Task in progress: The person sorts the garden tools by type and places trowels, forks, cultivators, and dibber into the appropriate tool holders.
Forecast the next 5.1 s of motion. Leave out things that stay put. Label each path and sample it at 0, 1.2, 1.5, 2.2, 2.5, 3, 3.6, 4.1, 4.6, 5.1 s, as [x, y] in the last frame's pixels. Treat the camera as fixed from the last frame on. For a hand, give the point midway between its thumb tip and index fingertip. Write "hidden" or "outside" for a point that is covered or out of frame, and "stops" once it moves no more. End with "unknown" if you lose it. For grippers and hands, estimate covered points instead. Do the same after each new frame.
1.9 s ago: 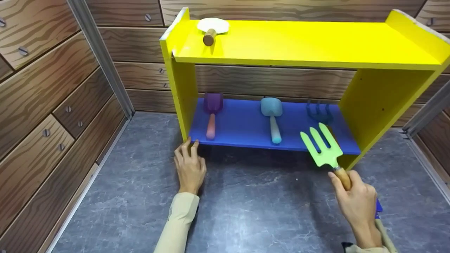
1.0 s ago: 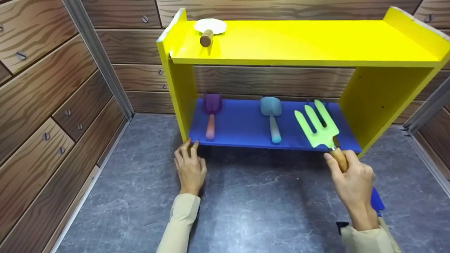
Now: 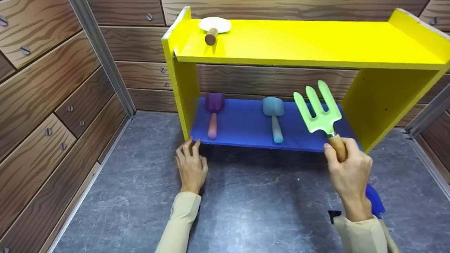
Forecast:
light green garden fork with wooden handle: [329, 130] [329, 115] [328, 107] [328, 83] [328, 70] [327, 57] [312, 47] [305, 39] [302, 35] [302, 33]
right hand: [334, 146] [334, 131] [341, 125] [346, 109] [355, 91] [372, 77] [340, 78] [325, 72] [316, 72] [312, 71]

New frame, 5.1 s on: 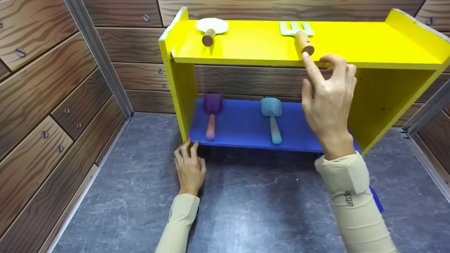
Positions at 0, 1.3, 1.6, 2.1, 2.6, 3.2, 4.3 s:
right hand: [310, 71] [327, 104] [331, 113] [334, 130] [338, 142] [342, 155] [353, 173]

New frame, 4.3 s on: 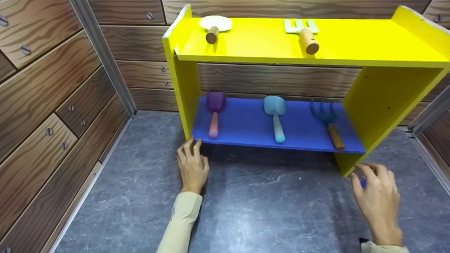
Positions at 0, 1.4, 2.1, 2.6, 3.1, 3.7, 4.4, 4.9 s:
dark blue trowel with pale wooden handle: [364, 184] [364, 184] hidden hidden [371, 204] [379, 188] [385, 182] [391, 174]
right hand: [357, 172] [374, 204] unknown

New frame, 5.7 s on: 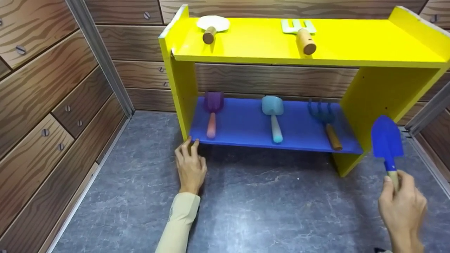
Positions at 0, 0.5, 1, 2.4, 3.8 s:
dark blue trowel with pale wooden handle: [389, 156] [387, 143] [396, 132] [406, 114] hidden
right hand: [394, 176] [392, 164] [399, 155] [408, 138] unknown

